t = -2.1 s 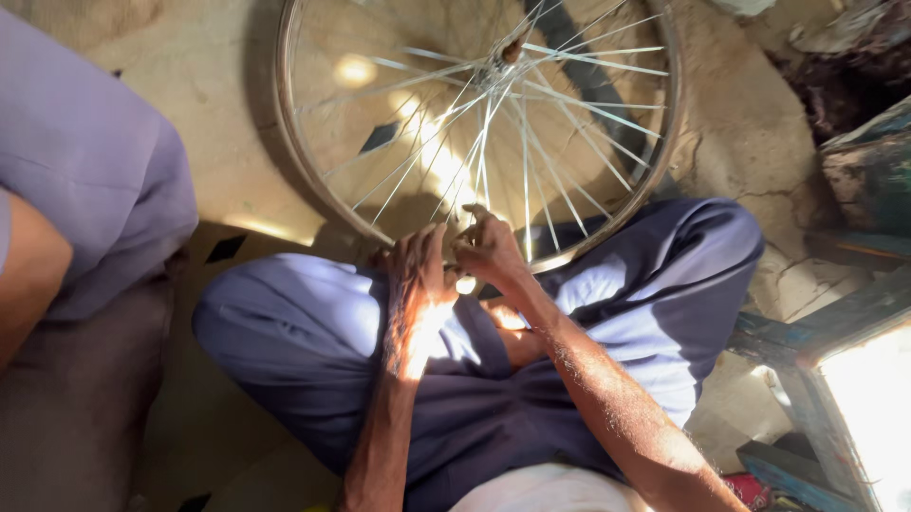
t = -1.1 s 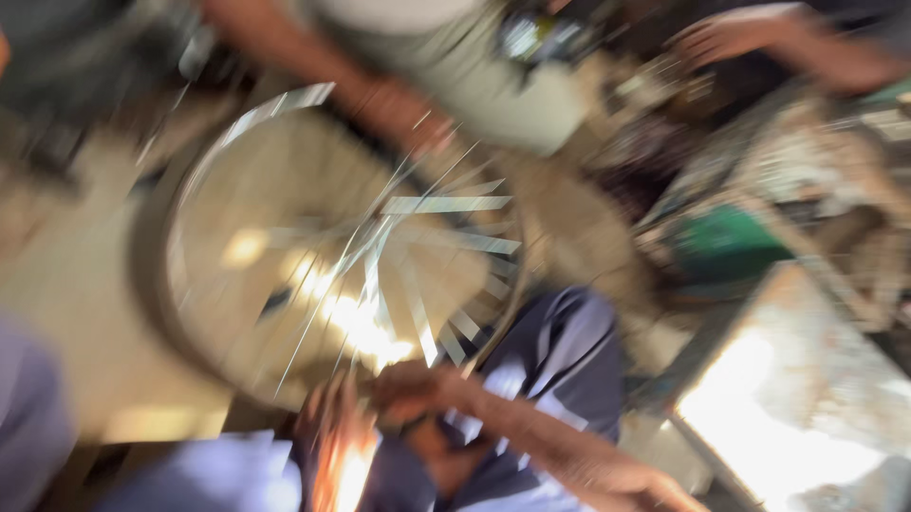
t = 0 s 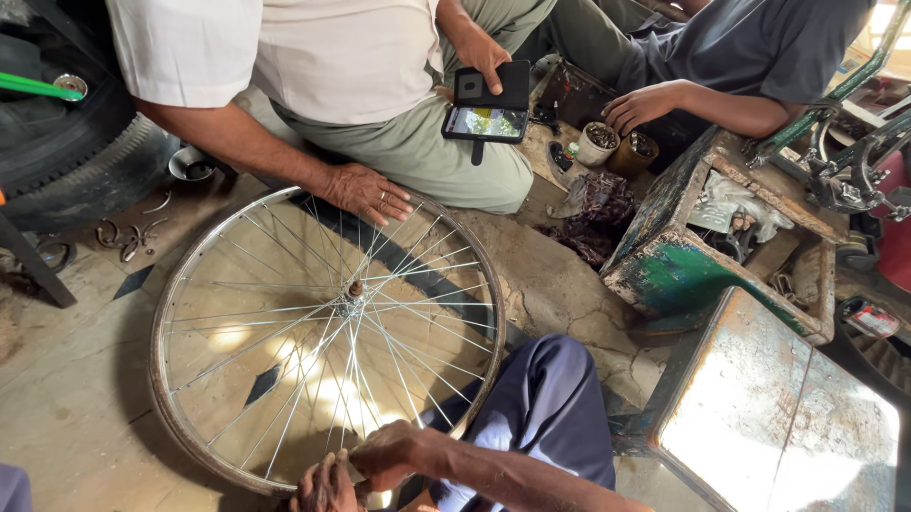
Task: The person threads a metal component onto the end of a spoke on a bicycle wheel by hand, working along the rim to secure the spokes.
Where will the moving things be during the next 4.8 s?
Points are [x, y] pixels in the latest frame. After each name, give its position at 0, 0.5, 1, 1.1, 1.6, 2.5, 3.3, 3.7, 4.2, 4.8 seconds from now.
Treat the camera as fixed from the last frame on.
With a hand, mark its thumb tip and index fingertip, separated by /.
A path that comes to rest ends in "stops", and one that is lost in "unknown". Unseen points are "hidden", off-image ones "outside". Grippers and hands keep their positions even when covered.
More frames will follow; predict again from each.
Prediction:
spoked metal bicycle wheel: [347, 306] [350, 302] [328, 305] [332, 314] [341, 314] [322, 315] [309, 314] [327, 310] [342, 307] [340, 307]
left hand: [361, 495]/[341, 448] [357, 485]/[343, 442] [336, 502]/[312, 472] [338, 504]/[314, 474] [357, 496]/[329, 470] [338, 493]/[314, 467] [346, 484]/[316, 457] [361, 465]/[352, 471] [353, 473]/[355, 439] [346, 465]/[358, 441]
right hand: [365, 489]/[391, 475] [368, 477]/[390, 471] [375, 460]/[363, 459] [376, 466]/[368, 460] [383, 466]/[366, 456] [372, 461]/[376, 457] [364, 443]/[356, 445] [408, 417]/[405, 413] [406, 431]/[406, 421] [403, 437]/[401, 428]

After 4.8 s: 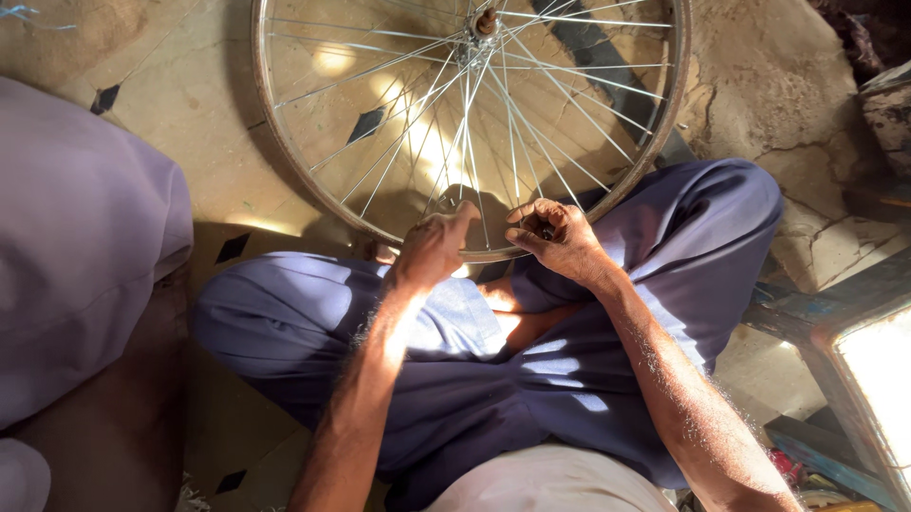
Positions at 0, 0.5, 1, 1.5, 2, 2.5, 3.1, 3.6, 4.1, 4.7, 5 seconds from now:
spoked metal bicycle wheel: [477, 46] [461, 51] [464, 48] [455, 45] [433, 57] [427, 59] [437, 59] [449, 60] [461, 61] stops
left hand: [448, 239]/[465, 220] [406, 220]/[395, 190] [418, 208]/[412, 188] [418, 213]/[409, 197] [411, 214]/[407, 213] [405, 214]/[394, 198] [408, 243]/[406, 218] [428, 276]/[424, 269] [446, 263]/[436, 259] [445, 267]/[441, 265] [456, 271]/[445, 267]
right hand: [511, 237]/[512, 226] [450, 251]/[450, 248] [428, 248]/[461, 252] [456, 252]/[428, 255] [446, 246]/[436, 233] [425, 260]/[441, 250] [434, 239]/[435, 222] [441, 230]/[440, 222] [436, 230]/[439, 226] [439, 234]/[441, 232] [437, 237]/[442, 230]

